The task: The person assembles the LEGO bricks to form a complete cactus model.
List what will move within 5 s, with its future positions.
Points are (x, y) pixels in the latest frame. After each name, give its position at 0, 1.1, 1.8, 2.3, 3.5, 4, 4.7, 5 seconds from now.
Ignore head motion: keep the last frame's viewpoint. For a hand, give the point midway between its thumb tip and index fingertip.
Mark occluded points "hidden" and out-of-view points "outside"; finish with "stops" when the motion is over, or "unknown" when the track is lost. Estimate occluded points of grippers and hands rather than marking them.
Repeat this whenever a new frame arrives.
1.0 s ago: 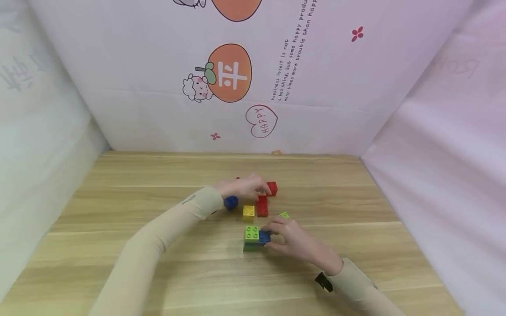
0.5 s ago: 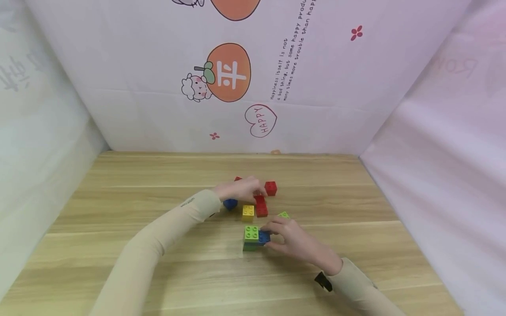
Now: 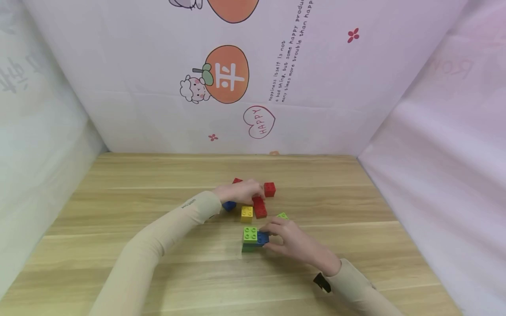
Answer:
long red LEGO brick: (259, 207) (260, 202) (247, 196) (241, 199) (234, 210) (234, 218) (238, 227) (240, 228)
left hand: (265, 202) (264, 201) (250, 196) (243, 199) (237, 210) (237, 218) (241, 226) (242, 228)

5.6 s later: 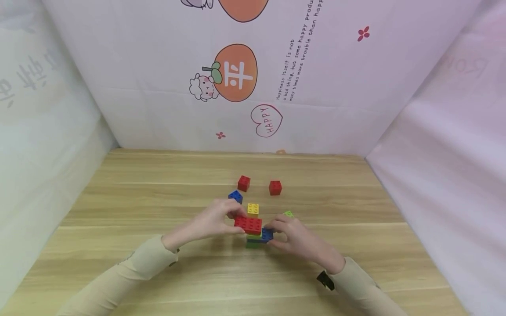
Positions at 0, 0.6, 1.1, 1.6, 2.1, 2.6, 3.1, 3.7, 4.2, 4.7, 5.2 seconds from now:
left hand: (251, 226) (253, 226) (253, 226) (254, 228) (254, 227) (254, 229) (255, 231) (255, 230) (254, 228) (250, 216) (237, 199)

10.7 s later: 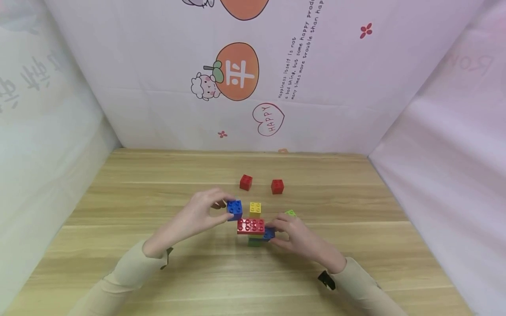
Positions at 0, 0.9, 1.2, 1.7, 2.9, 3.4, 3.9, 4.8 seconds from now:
long red LEGO brick: (251, 226) (251, 226) (251, 226) (251, 226) (250, 228) (228, 218) stops
small square blue LEGO brick: (235, 210) (237, 217) (237, 219) (237, 220) (236, 236) (224, 224) (209, 226) (206, 222)
left hand: (239, 209) (243, 216) (242, 217) (241, 218) (242, 230) (229, 225) (215, 227) (233, 216)

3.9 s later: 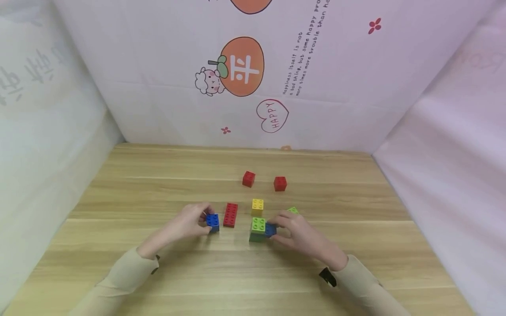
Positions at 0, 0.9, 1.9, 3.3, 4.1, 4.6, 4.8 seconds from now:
long red LEGO brick: (230, 215) (231, 215) (232, 200) (251, 219) stops
left hand: (217, 223) (235, 213) (238, 202) (260, 222) stops

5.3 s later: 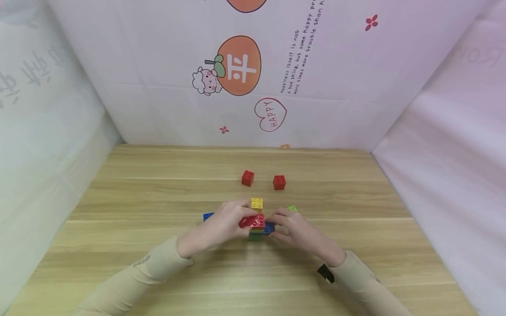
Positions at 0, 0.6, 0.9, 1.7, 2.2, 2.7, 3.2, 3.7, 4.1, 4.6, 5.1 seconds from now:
small square blue LEGO brick: (208, 217) (208, 217) (208, 217) (208, 217) (210, 222) (217, 217) (223, 213) (234, 217) stops
left hand: (261, 224) (260, 224) (261, 223) (219, 217) (215, 224) (224, 215) (231, 212) (241, 215) (244, 217) stops

